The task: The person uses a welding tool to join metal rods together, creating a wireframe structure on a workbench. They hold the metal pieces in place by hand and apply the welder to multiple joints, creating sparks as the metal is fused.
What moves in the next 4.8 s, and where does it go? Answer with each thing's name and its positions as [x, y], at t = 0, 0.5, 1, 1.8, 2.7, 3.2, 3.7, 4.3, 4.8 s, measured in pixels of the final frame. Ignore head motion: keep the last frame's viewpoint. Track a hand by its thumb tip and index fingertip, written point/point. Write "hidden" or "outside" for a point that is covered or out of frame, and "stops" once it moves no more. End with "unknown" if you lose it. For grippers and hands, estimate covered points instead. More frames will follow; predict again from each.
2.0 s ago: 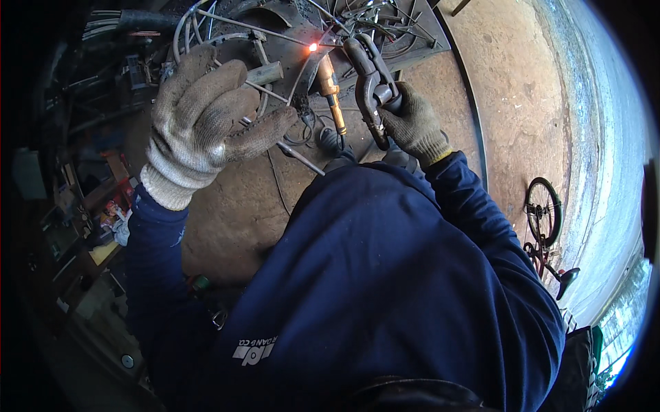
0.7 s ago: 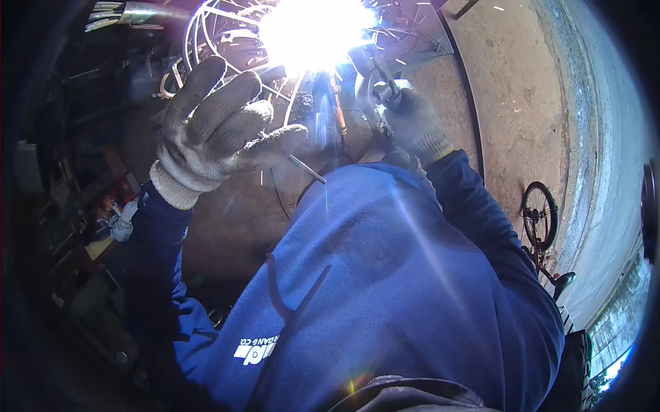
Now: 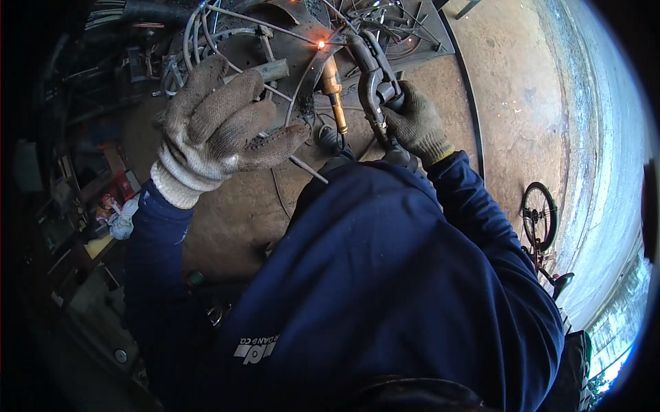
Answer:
welding electrode holder: [375, 81] [378, 81] [377, 82] [396, 82] [419, 88] [399, 61] [395, 51] [435, 72] [443, 78]
left hand: [267, 101]/[310, 124] [257, 98]/[307, 120] [279, 125]/[289, 115] [275, 75]/[321, 85] [256, 71]/[297, 52] [257, 90]/[274, 65] [253, 81]/[238, 59] [253, 82]/[223, 75] [244, 91]/[249, 83]
right hand: [375, 109]/[388, 88] [377, 108]/[389, 90] [387, 106]/[384, 93] [390, 110]/[401, 91] [405, 110]/[415, 97] [383, 79]/[370, 65] [380, 66]/[365, 55] [426, 78]/[414, 65] [437, 79]/[422, 68]

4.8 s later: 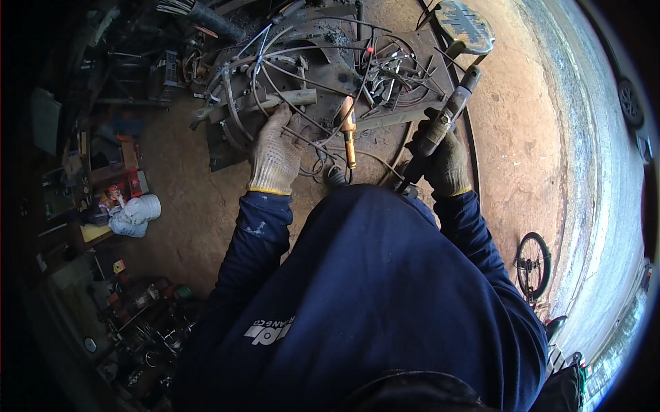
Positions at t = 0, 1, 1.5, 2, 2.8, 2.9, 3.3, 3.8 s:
welding electrode holder: [443, 119] [443, 126] [404, 125] [384, 125] [380, 125] stops
curved metal rod wireframe: [309, 78] [334, 74] [334, 74] [324, 76] [335, 73] [335, 73] [337, 73] [342, 73]
left hand: [281, 109]/[284, 105] [322, 81]/[313, 66] [309, 64]/[312, 52] [301, 74]/[308, 64] [328, 77]/[326, 63] [332, 80]/[327, 63] [344, 88]/[332, 65] [352, 90]/[332, 69]
right hand: [439, 119]/[427, 111] [432, 144]/[437, 132] [399, 150]/[411, 135] [385, 147]/[397, 127] [384, 144]/[393, 126] stops

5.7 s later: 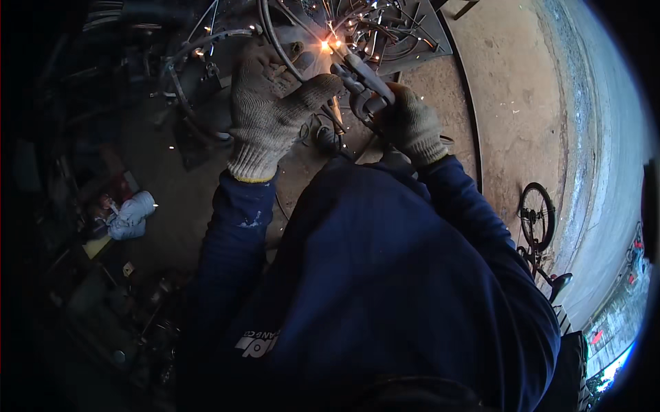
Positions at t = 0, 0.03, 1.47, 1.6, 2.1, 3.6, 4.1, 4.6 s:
curved metal rod wireframe: [307, 37] [308, 37] [309, 35] [302, 36] [284, 47] hidden [284, 47] [285, 48]
left hand: [320, 79]/[297, 42] [318, 75]/[297, 40] [328, 75]/[293, 33] [321, 73]/[287, 40] [280, 78]/[266, 51] [275, 75]/[261, 46] [277, 76]/[261, 45] [274, 84]/[262, 51]

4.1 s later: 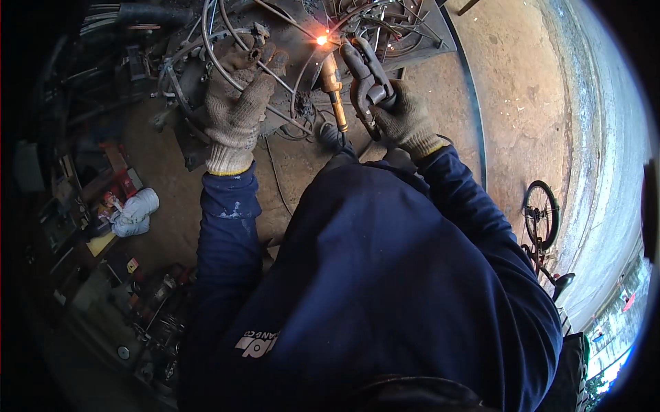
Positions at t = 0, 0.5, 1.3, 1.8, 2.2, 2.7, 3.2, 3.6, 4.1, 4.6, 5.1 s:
welding electrode holder: [369, 82] [369, 79] [370, 79] [378, 77] [381, 85] [390, 89] [392, 90] [394, 90] [410, 95] [412, 89] [395, 94]
curved metal rod wireframe: [275, 48] [276, 49] [275, 49] [278, 48] [278, 45] [271, 44] [275, 38] [253, 32] [243, 24] [242, 25] [253, 27]
left hand: [269, 78]/[252, 47] [266, 86]/[253, 54] [264, 96]/[260, 67] [267, 83]/[260, 57] [246, 63]/[238, 36] [239, 53]/[243, 30] [254, 56]/[250, 40] [225, 41]/[234, 25] [181, 50]/[215, 29] [184, 49]/[220, 31] [244, 44]/[238, 27]
right hand: [369, 108]/[382, 84] [368, 107]/[380, 86] [370, 102]/[371, 91] [373, 103]/[384, 84] [376, 111]/[389, 93] [382, 114]/[395, 99] [384, 116]/[396, 98] [386, 115]/[397, 99] [396, 116]/[406, 105] [401, 112]/[411, 101] [390, 119]/[402, 100]

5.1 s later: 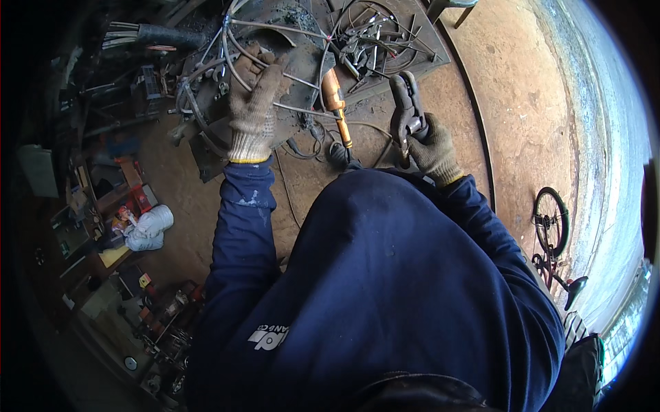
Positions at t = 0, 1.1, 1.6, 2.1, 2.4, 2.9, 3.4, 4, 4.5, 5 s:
welding electrode holder: [406, 113] [404, 108] [403, 106] [379, 108] [379, 108] [376, 108] [381, 105] [382, 104] [388, 98] [380, 103]
curved metal rod wireframe: [278, 54] [277, 52] [294, 50] [305, 55] [307, 55] [308, 55] [308, 54] stops
left hand: [271, 69]/[264, 52] [237, 63]/[245, 47] [267, 62]/[266, 36] [263, 61]/[271, 38] [280, 64]/[278, 37] [281, 66]/[279, 40] [281, 63]/[280, 36] stops
right hand: [403, 137]/[413, 119] [399, 135]/[407, 116] [398, 131]/[407, 110] [383, 130]/[390, 105] [383, 129]/[391, 106] [381, 131]/[387, 106] [381, 130]/[383, 111] [383, 129]/[385, 110] [388, 124]/[391, 104] [384, 127]/[389, 107]

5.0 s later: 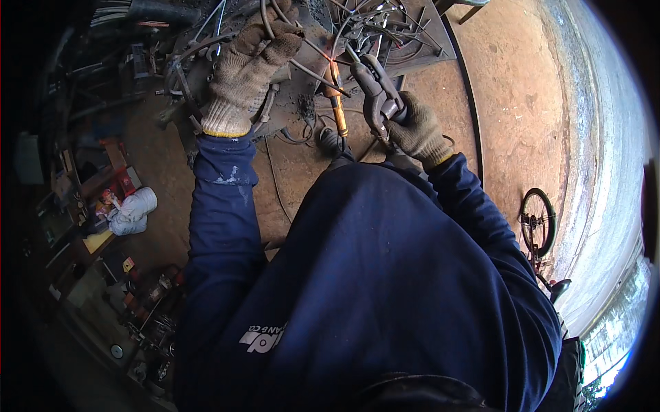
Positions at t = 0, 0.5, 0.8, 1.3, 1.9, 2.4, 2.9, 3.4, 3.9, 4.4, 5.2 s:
welding electrode holder: [378, 96] [376, 96] [383, 95] [384, 94] [380, 93] [385, 89] [390, 86] [386, 86] [395, 79] [403, 71] [382, 71]
curved metal rod wireframe: [311, 35] [312, 36] [312, 35] [310, 32] [316, 32] [317, 31] [319, 30] [325, 23] [328, 21] [332, 19] [315, 13]
left hand: [279, 42]/[282, 14] [269, 41]/[278, 16] [288, 49]/[289, 22] [286, 44]/[287, 11] [291, 40]/[290, 10] [267, 43]/[283, 19] [291, 38]/[299, 15] [293, 28]/[296, 4] [294, 26]/[302, 7] [308, 21]/[310, 6] [284, 12]/[289, 7]
right hand: [381, 121]/[387, 101] [379, 120]/[387, 99] [380, 120]/[382, 105] [383, 119]/[391, 97] [381, 116]/[388, 99] [384, 116]/[382, 102] [390, 108]/[390, 92] [388, 110]/[395, 90] [391, 114]/[392, 100] [405, 96]/[405, 80] [388, 92]/[391, 73]

